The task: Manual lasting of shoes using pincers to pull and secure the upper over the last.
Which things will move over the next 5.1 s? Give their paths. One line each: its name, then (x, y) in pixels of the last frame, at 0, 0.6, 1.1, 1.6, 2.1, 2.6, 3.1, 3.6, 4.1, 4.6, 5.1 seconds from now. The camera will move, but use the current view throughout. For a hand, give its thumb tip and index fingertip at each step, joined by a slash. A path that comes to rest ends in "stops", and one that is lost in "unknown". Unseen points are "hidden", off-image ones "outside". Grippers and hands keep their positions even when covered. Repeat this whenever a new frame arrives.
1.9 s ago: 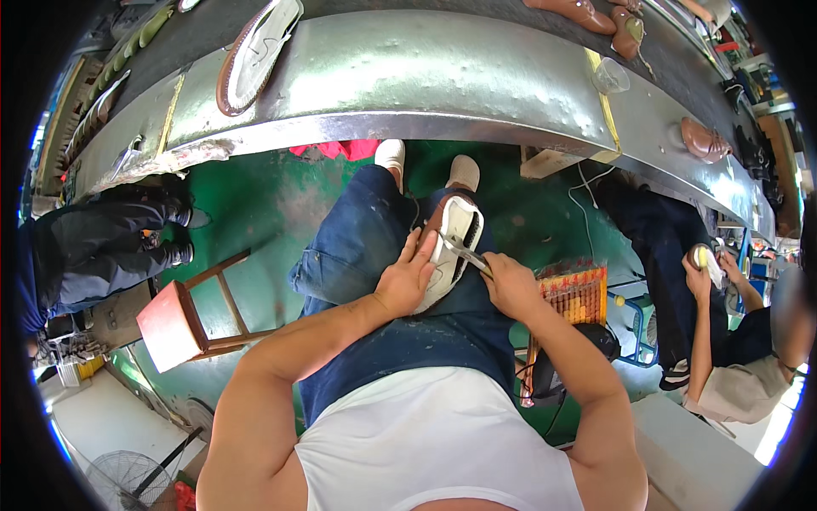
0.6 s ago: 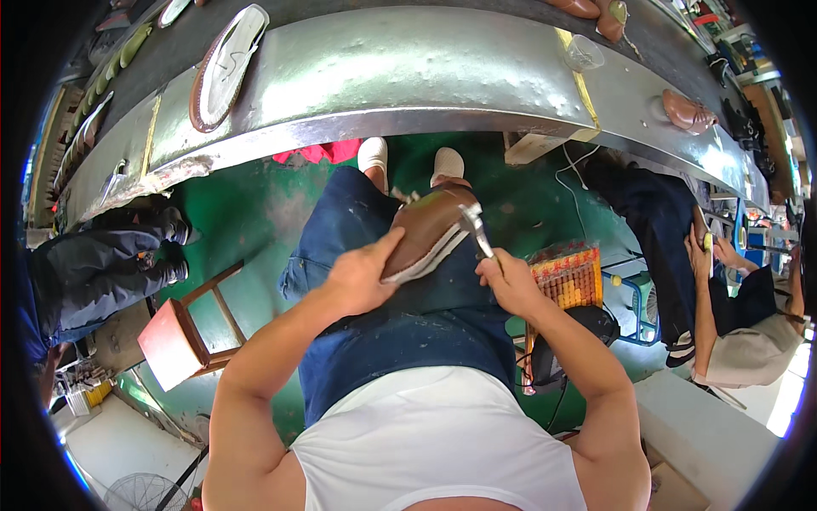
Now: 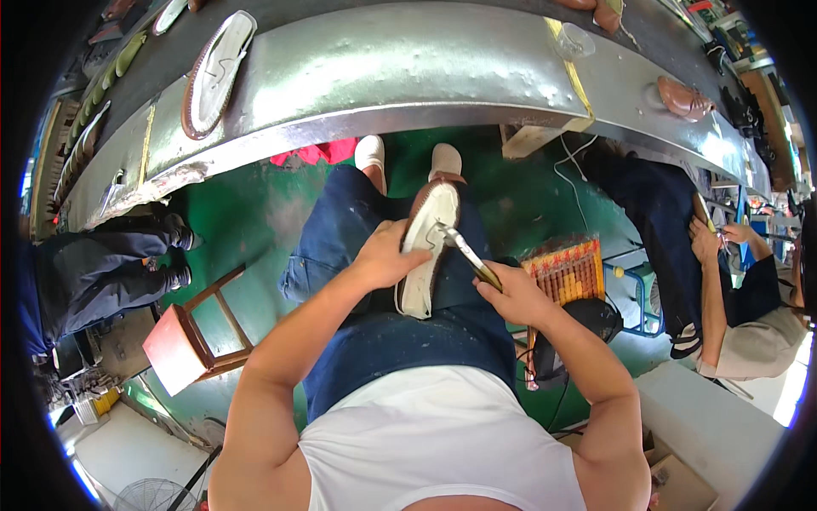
metal lasting pincers: (470, 255) (459, 251) (440, 255) (465, 210) (455, 273) (446, 274) (440, 276) (454, 305) (475, 260) (502, 131) (493, 52)
brown leather shoe on last: (428, 247) (431, 248) (419, 245) (427, 248) (423, 247) (421, 249) (419, 249) (430, 248) (427, 245) (412, 240) outside
left hand: (425, 251)/(412, 225) (416, 235)/(407, 241) (409, 220)/(423, 217) (430, 220)/(432, 218) (432, 229)/(434, 225) (430, 229)/(434, 224) (426, 227)/(428, 223) (428, 254)/(414, 220) (424, 276)/(399, 237) (400, 260)/(404, 229) outside
right hand: (480, 286)/(480, 275) (471, 280)/(485, 280) (439, 282)/(437, 286) (475, 234)/(471, 240) (479, 294)/(477, 277) (477, 286)/(466, 255) (461, 289)/(462, 275) (479, 313)/(482, 305) (488, 283)/(493, 295) (510, 162)/(519, 148) (501, 71)/(519, 54)

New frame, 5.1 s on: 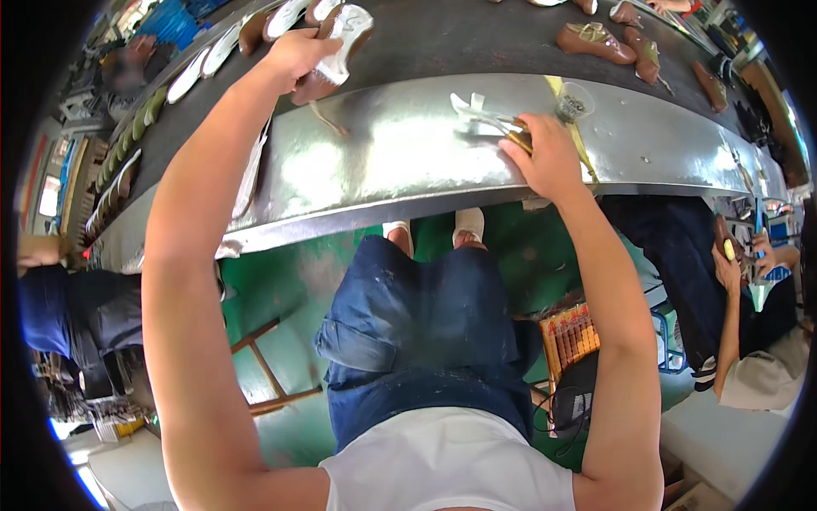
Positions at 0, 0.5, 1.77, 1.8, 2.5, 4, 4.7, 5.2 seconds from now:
metal lasting pincers: (495, 124) (497, 123) (449, 315) (449, 315) (433, 304) (472, 300) (470, 268) (481, 262)
brown leather shoe on last: (332, 51) (346, 61) stops
brown leather shoe on last: (251, 172) (246, 155) (418, 315) (418, 315) (409, 317) (450, 360) (463, 345) (477, 349)
left hand: (341, 40)/(336, 40) (253, 93)/(243, 74) (407, 283)/(404, 253) (407, 283)/(406, 254) (393, 286)/(396, 260) (429, 327)/(436, 320) (437, 400)/(430, 317) (439, 370)/(438, 306)
right hand: (505, 144)/(521, 122) (509, 147)/(525, 123) (442, 336)/(438, 340) (440, 335)/(436, 341) (446, 325)/(452, 307) (451, 360)/(458, 319) (456, 307)/(463, 298) (472, 314)/(476, 292)

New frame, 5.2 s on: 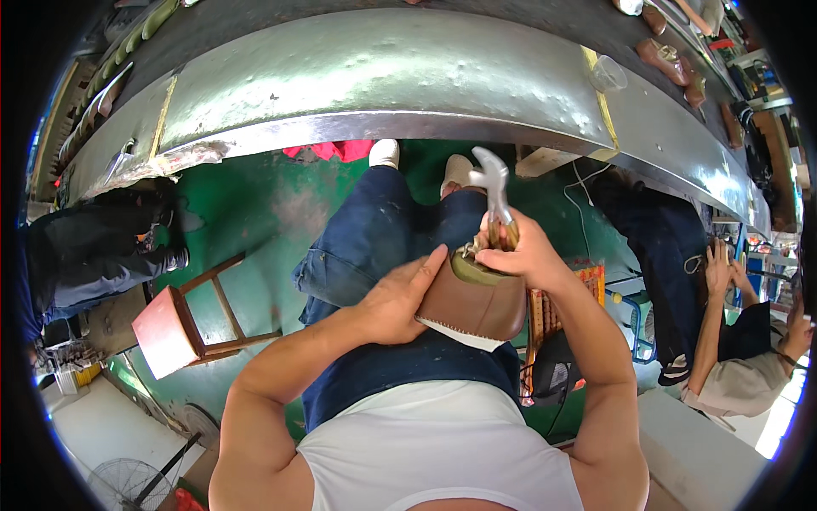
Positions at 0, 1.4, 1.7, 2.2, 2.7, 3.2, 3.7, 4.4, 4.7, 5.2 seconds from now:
metal lasting pincers: (497, 202) (512, 248) (522, 242) (454, 281) (450, 286) (442, 278) (457, 266) (470, 208) (460, 227) (472, 251)
brown leather shoe on last: (471, 298) (394, 276) (419, 251) (435, 259) (437, 258) (430, 255) (435, 248) (439, 251) (437, 255) (442, 249)
left hand: (429, 317)/(440, 244) (354, 278)/(392, 235) (410, 237)/(413, 235) (429, 291)/(415, 246) (430, 300)/(417, 245) (391, 242)/(425, 242) (404, 242)/(409, 232) (437, 260)/(440, 224) (427, 278)/(417, 242) (432, 302)/(408, 244)
right hand: (479, 255)/(485, 232) (526, 277)/(521, 265) (513, 273)/(508, 269) (482, 299)/(478, 270) (471, 308)/(470, 294) (460, 300)/(467, 291) (476, 292)/(479, 267) (468, 241)/(481, 247) (465, 240)/(481, 246) (477, 275)/(484, 285)

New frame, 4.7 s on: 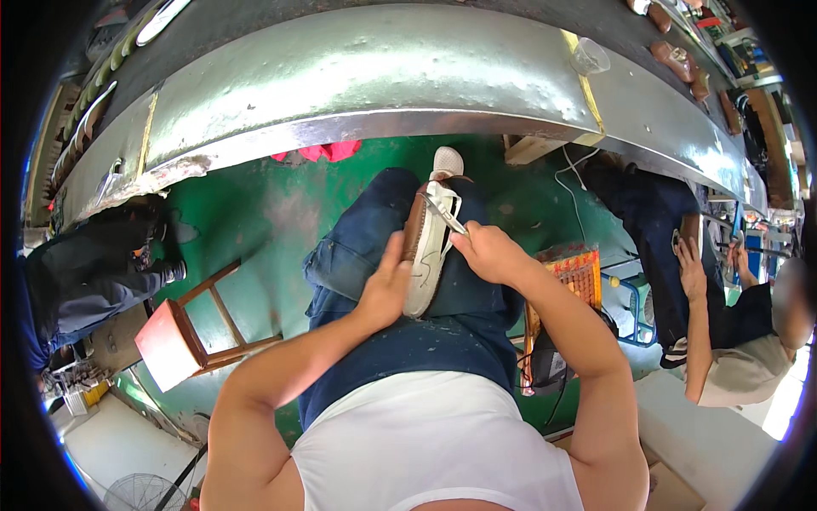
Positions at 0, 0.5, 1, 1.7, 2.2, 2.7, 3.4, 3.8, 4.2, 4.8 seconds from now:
metal lasting pincers: (449, 220) (462, 244) (503, 251) (465, 271) (451, 260) (480, 261) (448, 294) (458, 303) (437, 317) (459, 264)
brown leather shoe on last: (428, 249) (432, 243) (435, 234) (433, 253) (426, 251) (433, 249) (431, 251) (431, 252) (415, 249) (422, 240)
left hand: (418, 273)/(406, 237) (424, 297)/(398, 240) (450, 174)/(437, 159) (418, 249)/(408, 252) (414, 229)/(423, 209) (442, 231)/(430, 208) (445, 239)/(428, 222) (441, 244)/(419, 219) (416, 267)/(396, 220) (412, 280)/(390, 232)
right hand: (454, 233)/(471, 238) (468, 268)/(476, 278) (495, 266)/(489, 269) (478, 300)/(479, 290) (462, 285)/(471, 280) (493, 282)/(481, 288) (471, 321)/(474, 297) (472, 317)/(475, 302) (462, 329)/(466, 321) (462, 292)/(471, 308)

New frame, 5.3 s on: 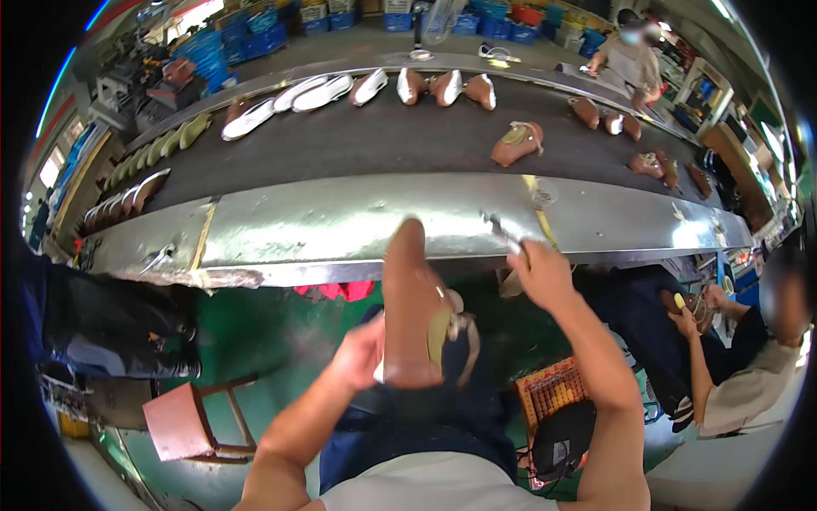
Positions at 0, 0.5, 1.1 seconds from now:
metal lasting pincers: (508, 238) (486, 209) (486, 209)
brown leather shoe on last: (415, 307) (397, 236) (390, 203)
left hand: (388, 312)/(419, 307) (370, 219)/(402, 220) (406, 242)/(359, 208)
right hand: (509, 260)/(525, 253) (493, 221)/(503, 207) (494, 222)/(505, 208)

